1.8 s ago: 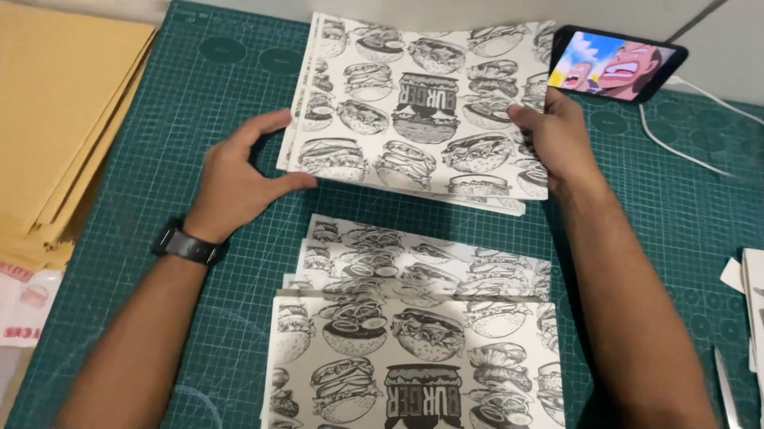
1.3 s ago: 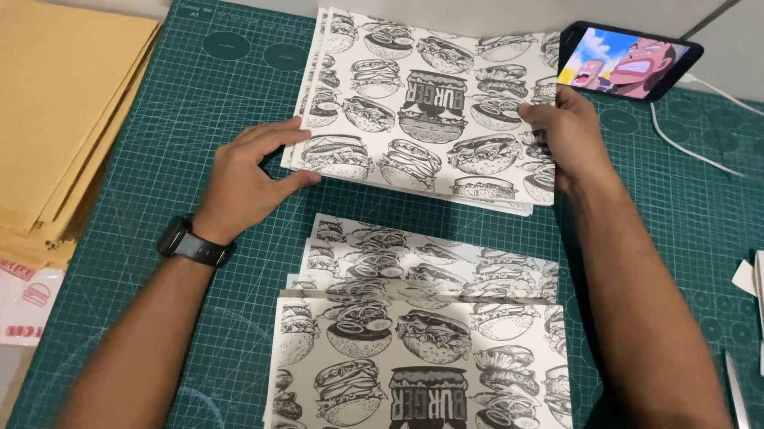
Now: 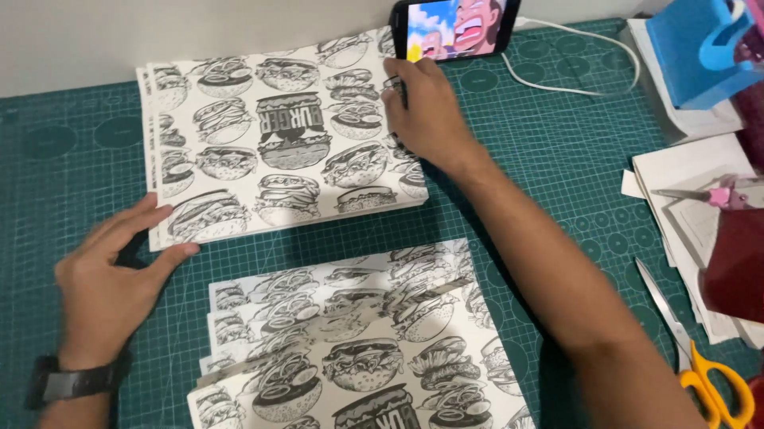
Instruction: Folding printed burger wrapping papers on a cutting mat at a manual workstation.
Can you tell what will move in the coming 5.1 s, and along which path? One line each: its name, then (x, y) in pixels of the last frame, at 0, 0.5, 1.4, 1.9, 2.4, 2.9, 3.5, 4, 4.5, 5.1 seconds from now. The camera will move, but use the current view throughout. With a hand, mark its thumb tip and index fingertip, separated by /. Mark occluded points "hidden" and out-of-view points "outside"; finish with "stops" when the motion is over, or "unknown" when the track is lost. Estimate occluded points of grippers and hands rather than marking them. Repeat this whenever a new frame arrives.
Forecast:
left hand: (193, 252)/(166, 209) (191, 254)/(166, 209) (191, 256)/(158, 205) (188, 255)/(162, 209) (190, 255)/(159, 207) (190, 253)/(155, 199) (193, 248)/(152, 194) (193, 246)/(171, 210) (191, 248)/(158, 200) (161, 246)/(99, 185)
right hand: (387, 92)/(388, 59) (384, 95)/(386, 63) (384, 93)/(384, 64) (378, 96)/(387, 49) (382, 98)/(383, 55) (383, 97)/(383, 60) (388, 93)/(384, 60) (391, 93)/(383, 70) (385, 71)/(383, 58) (476, 259)/(458, 240)

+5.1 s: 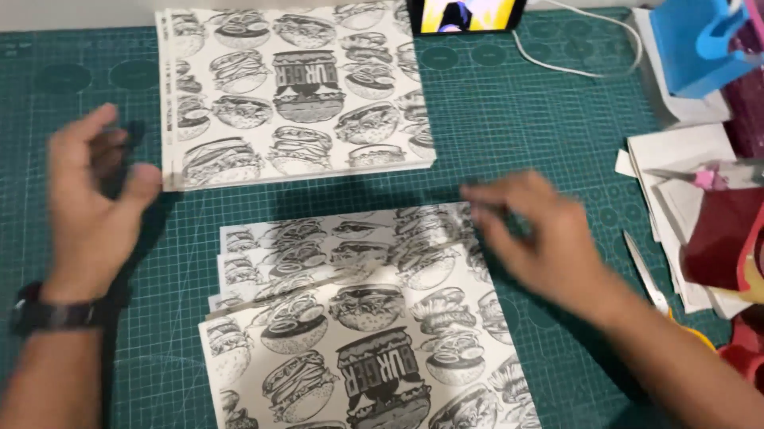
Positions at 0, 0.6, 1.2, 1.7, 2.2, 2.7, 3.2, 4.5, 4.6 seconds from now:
staggered stack of burger wrapping papers: (364, 352) (372, 342) (378, 320) (379, 311) (374, 318) (371, 320) (371, 320) (364, 325) (364, 325)
left hand: (178, 180)/(122, 111) (442, 278)/(430, 241) (436, 271)/(432, 273) (431, 278)/(431, 286) (425, 281)/(422, 288) (421, 285)/(431, 290) (423, 285)/(436, 277) (433, 292)/(432, 282) (436, 294)/(429, 290)
right hand: (478, 210)/(463, 190) (469, 280)/(479, 245) (474, 295)/(495, 254) (482, 275)/(495, 245) (485, 292)/(497, 274) (477, 273)/(489, 239) (482, 271)/(493, 235) (489, 281)/(503, 261) (496, 277)/(505, 254)

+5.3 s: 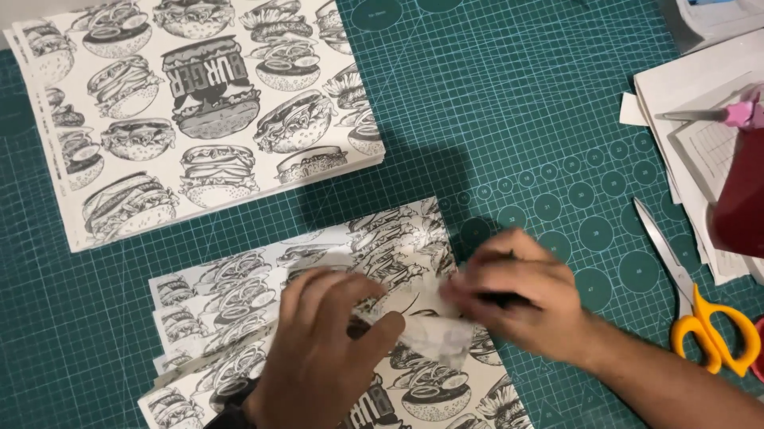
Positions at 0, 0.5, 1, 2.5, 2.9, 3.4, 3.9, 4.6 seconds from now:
staggered stack of burger wrapping papers: (332, 363) (335, 366) (336, 362) (333, 364) (334, 363) (335, 361) (335, 361) (385, 351)
left hand: (399, 325)/(390, 321) (404, 336)/(392, 321) (395, 334)/(395, 333) (390, 321)/(386, 334) (394, 320)/(388, 332) (390, 322)/(398, 319) (405, 330)/(397, 318) (381, 320)/(385, 338)
right hand: (451, 302)/(462, 278) (459, 305)/(470, 282) (460, 306)/(468, 284) (453, 287)/(458, 260) (460, 287)/(464, 263) (449, 295)/(458, 267) (453, 302)/(465, 285) (453, 286)/(464, 254)

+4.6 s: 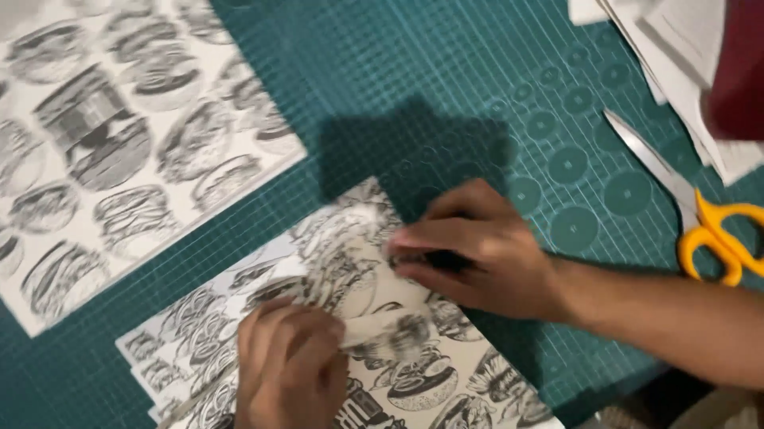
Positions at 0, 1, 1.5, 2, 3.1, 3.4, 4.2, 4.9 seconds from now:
staggered stack of burger wrapping papers: (340, 363) (339, 364) (309, 376) (295, 383) stops
left hand: (337, 328)/(346, 345) (353, 327)/(351, 316) (357, 326)/(357, 316) (351, 322)/(353, 328) (358, 322)/(357, 321) (363, 323)/(355, 319) (360, 321)/(357, 332) (362, 325)/(356, 324)
right hand: (404, 273)/(401, 239) (399, 265)/(399, 245) (402, 281)/(398, 256) (409, 273)/(402, 246) (422, 292)/(418, 276) (408, 275)/(401, 250) (424, 267)/(417, 247) (406, 272)/(402, 254)

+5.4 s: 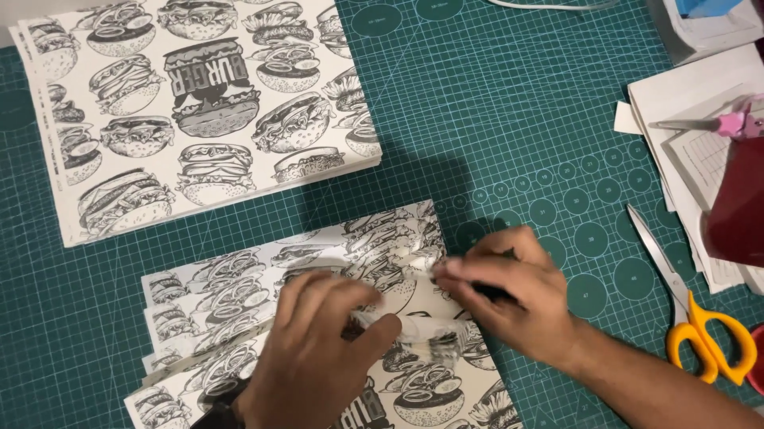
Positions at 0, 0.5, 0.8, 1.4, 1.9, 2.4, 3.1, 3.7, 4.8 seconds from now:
left hand: (389, 329)/(390, 320) (385, 321)/(389, 331) (385, 323)/(387, 327) (391, 326)/(390, 329) (388, 322)/(390, 325) (386, 322)/(388, 330) (383, 326)/(387, 319) (392, 324)/(389, 326) (380, 317)/(383, 326)
right hand: (446, 286)/(455, 267) (442, 283)/(450, 260) (450, 312)/(464, 298) (453, 305)/(466, 290) (457, 300)/(460, 275) (451, 287)/(457, 255) (437, 290)/(453, 255) (441, 297)/(472, 247) (441, 290)/(458, 252)

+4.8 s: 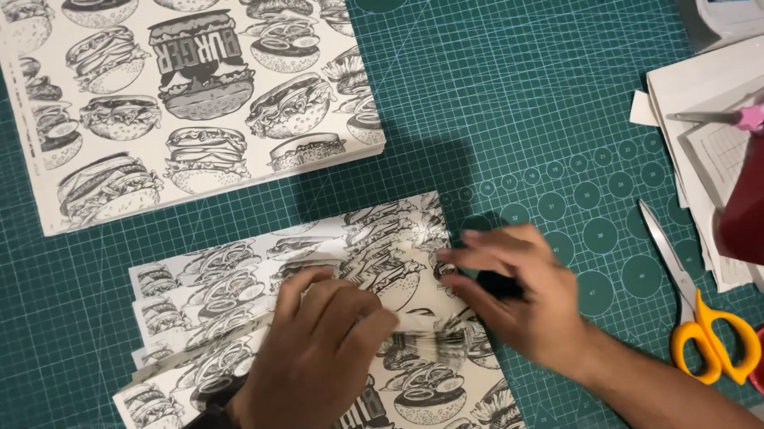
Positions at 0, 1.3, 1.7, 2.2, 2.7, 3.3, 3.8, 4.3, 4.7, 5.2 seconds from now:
left hand: (383, 313)/(387, 325) (391, 321)/(386, 302) (386, 316)/(397, 319) (395, 321)/(397, 313) (380, 316)/(393, 317) (380, 318)/(391, 325) (383, 318)/(391, 318) (378, 322)/(396, 319) (381, 323)/(388, 330) (386, 321)/(393, 326)
right hand: (447, 287)/(468, 248) (444, 290)/(467, 258) (457, 292)/(478, 250) (450, 302)/(488, 250) (445, 289)/(463, 242) (448, 286)/(462, 242) (447, 286)/(462, 244) (441, 289)/(455, 252) (459, 289)/(475, 261) (459, 300)/(478, 279)

